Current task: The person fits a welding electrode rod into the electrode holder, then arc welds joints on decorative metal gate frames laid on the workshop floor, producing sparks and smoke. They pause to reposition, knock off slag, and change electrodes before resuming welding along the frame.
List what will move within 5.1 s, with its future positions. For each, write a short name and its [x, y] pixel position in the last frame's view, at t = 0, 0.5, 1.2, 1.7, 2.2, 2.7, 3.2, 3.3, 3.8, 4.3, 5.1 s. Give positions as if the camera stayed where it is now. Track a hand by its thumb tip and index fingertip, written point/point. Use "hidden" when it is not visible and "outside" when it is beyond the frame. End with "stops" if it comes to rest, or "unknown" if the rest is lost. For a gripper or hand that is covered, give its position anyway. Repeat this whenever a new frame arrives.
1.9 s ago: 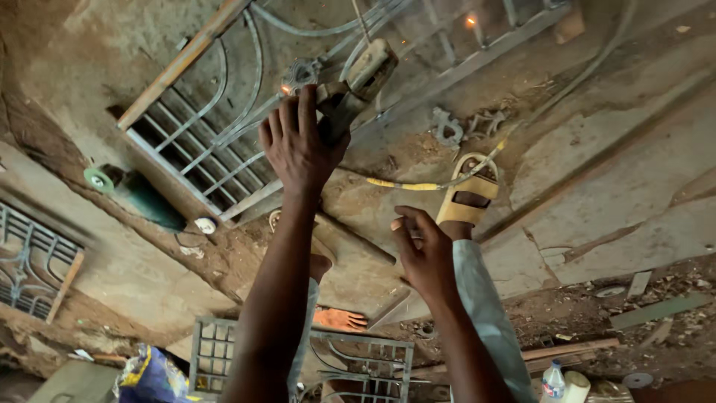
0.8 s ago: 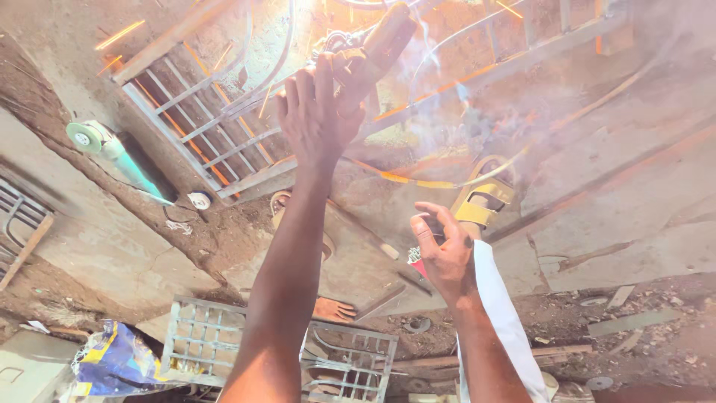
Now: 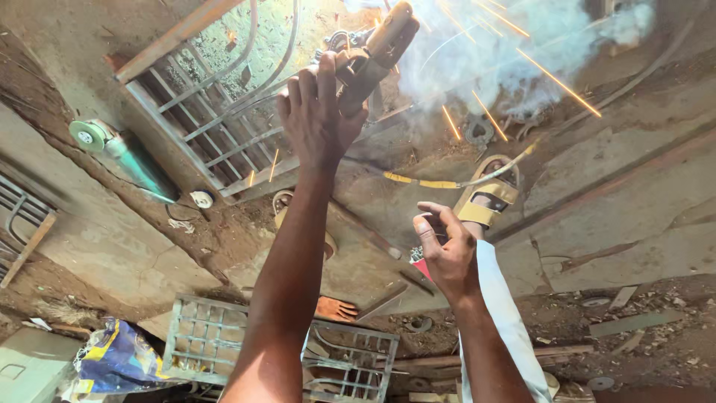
welding electrode holder: [374, 60] [369, 63] [350, 81] [354, 77] [352, 76] [350, 75] stops
left hand: [356, 106]/[327, 53] [356, 104]/[324, 50] [349, 115]/[306, 80] [343, 113]/[310, 77] [327, 92]/[307, 78] [331, 106]/[307, 80] [337, 109]/[305, 75] [338, 107]/[304, 75] [338, 104]/[303, 81] [343, 112]/[303, 80] [343, 112]/[303, 74]
right hand: [418, 220]/[423, 205] [417, 220]/[422, 207] [426, 221]/[429, 209] [432, 223]/[434, 208] [433, 224]/[436, 211] [429, 222]/[431, 208] [428, 224]/[431, 209] [431, 223]/[434, 208] stops

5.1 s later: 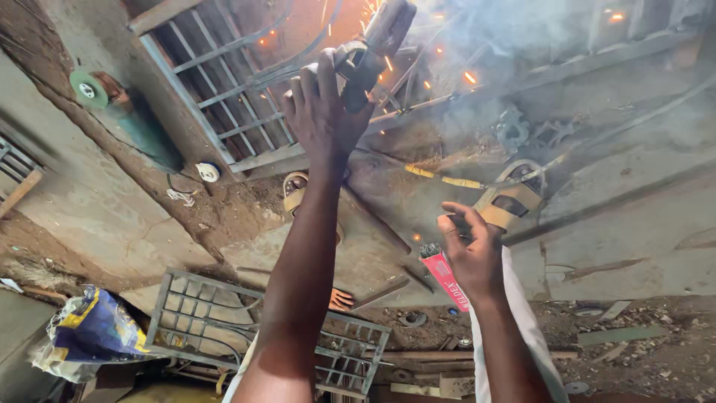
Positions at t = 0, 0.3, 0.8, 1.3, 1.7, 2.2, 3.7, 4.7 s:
welding electrode holder: [371, 56] [374, 55] [354, 68] [347, 64] [348, 64] [345, 62] [399, 235] [505, 157]
left hand: [362, 96]/[327, 51] [359, 93]/[328, 55] [352, 97]/[309, 69] [346, 105]/[303, 67] [351, 109]/[304, 74] [350, 106]/[302, 66] [412, 275]/[355, 236] [466, 277]/[436, 214]
right hand: [441, 221]/[446, 206] [442, 221]/[445, 206] [443, 219]/[447, 206] [448, 219]/[452, 205] [448, 220]/[452, 205] [448, 217]/[452, 204] [405, 274]/[399, 246] [457, 178]/[503, 141]

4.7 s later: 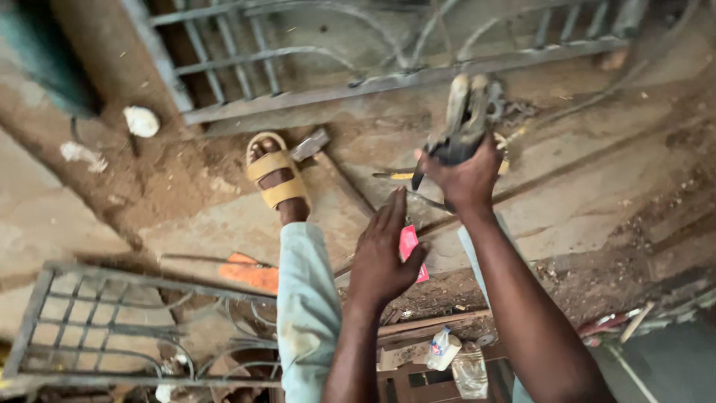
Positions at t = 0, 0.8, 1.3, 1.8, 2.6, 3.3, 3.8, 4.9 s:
welding electrode holder: [461, 137] [500, 83] [494, 75] [503, 68] [509, 69] [512, 67] [512, 65] [507, 61]
left hand: [424, 248]/[398, 189] [363, 244]/[349, 206] [357, 247]/[343, 210] [356, 247]/[341, 210] [359, 243]/[347, 209] [362, 242]/[349, 207] [364, 242]/[349, 207] [368, 241]/[353, 207]
right hand: [418, 154]/[459, 123] [463, 80]/[499, 67] [459, 74]/[488, 65] [465, 68]/[502, 58] [468, 70]/[500, 60] [472, 69]/[507, 60] [476, 71]/[509, 56] [467, 68]/[511, 50]

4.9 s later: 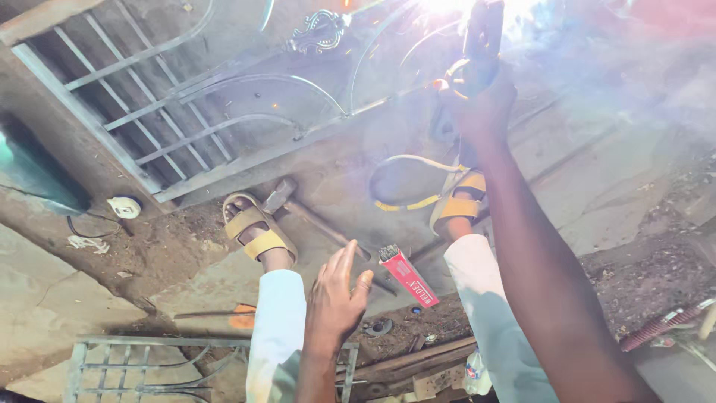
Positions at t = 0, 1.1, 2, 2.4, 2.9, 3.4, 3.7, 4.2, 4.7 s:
welding electrode holder: [478, 67] [482, 75] [472, 80] [471, 80] [472, 78] [474, 73] [472, 72] [474, 79] [427, 109]
left hand: [368, 273]/[350, 240] [371, 272]/[352, 239] [372, 270]/[353, 240] [372, 272]/[354, 238] [373, 273]/[354, 240] [374, 274]/[356, 241] [374, 273]/[355, 239] [377, 274]/[359, 241] [385, 271]/[363, 238]
right hand: [438, 83]/[480, 56] [443, 87]/[478, 64] [435, 97]/[462, 77] [434, 94]/[462, 79] [434, 94]/[465, 74] [437, 89]/[462, 68] [436, 90]/[470, 62] [435, 94]/[466, 71] [394, 129]/[420, 105]

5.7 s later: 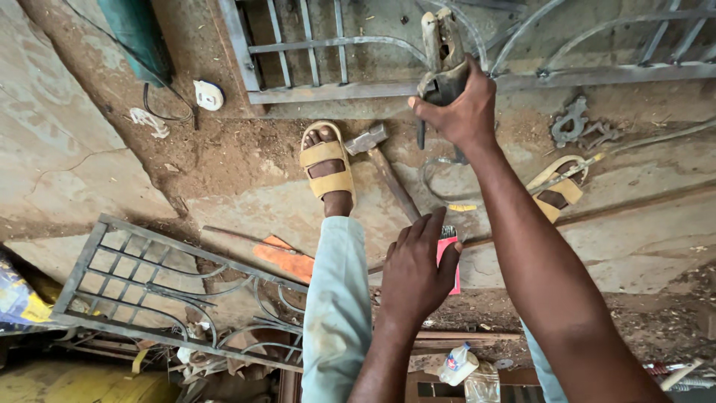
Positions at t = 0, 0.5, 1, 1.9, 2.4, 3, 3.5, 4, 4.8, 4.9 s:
welding electrode holder: [446, 78] [450, 69] [450, 65] [451, 67] [449, 67] [453, 64] [445, 59] [468, 59] [454, 57] [447, 57]
right hand: [414, 101]/[445, 66] [415, 96]/[460, 42] [414, 90]/[453, 41] [415, 93]/[449, 53] [416, 91]/[450, 53] [418, 88]/[443, 56] [411, 85]/[438, 48] [444, 62]/[454, 51] [430, 75]/[448, 59] [417, 85]/[437, 66]

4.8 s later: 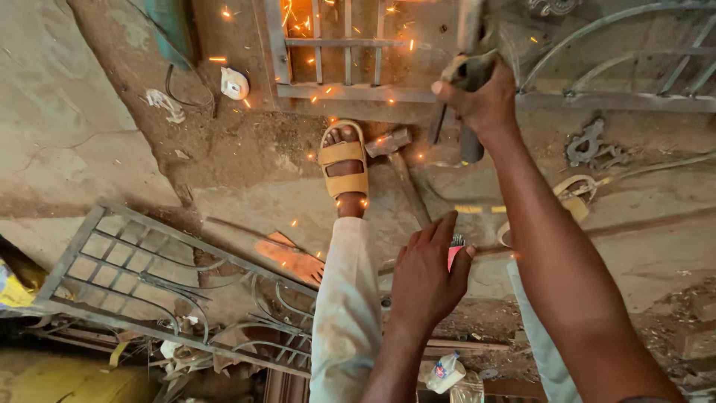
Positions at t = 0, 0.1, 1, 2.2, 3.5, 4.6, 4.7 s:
welding electrode holder: [470, 69] [463, 69] [467, 66] [466, 67] [442, 56] stops
right hand: [445, 85]/[464, 71] [431, 93]/[452, 77] [428, 87]/[464, 63] [433, 91]/[458, 67] [407, 75]/[442, 33] [410, 83]/[437, 57] [410, 84]/[438, 53]

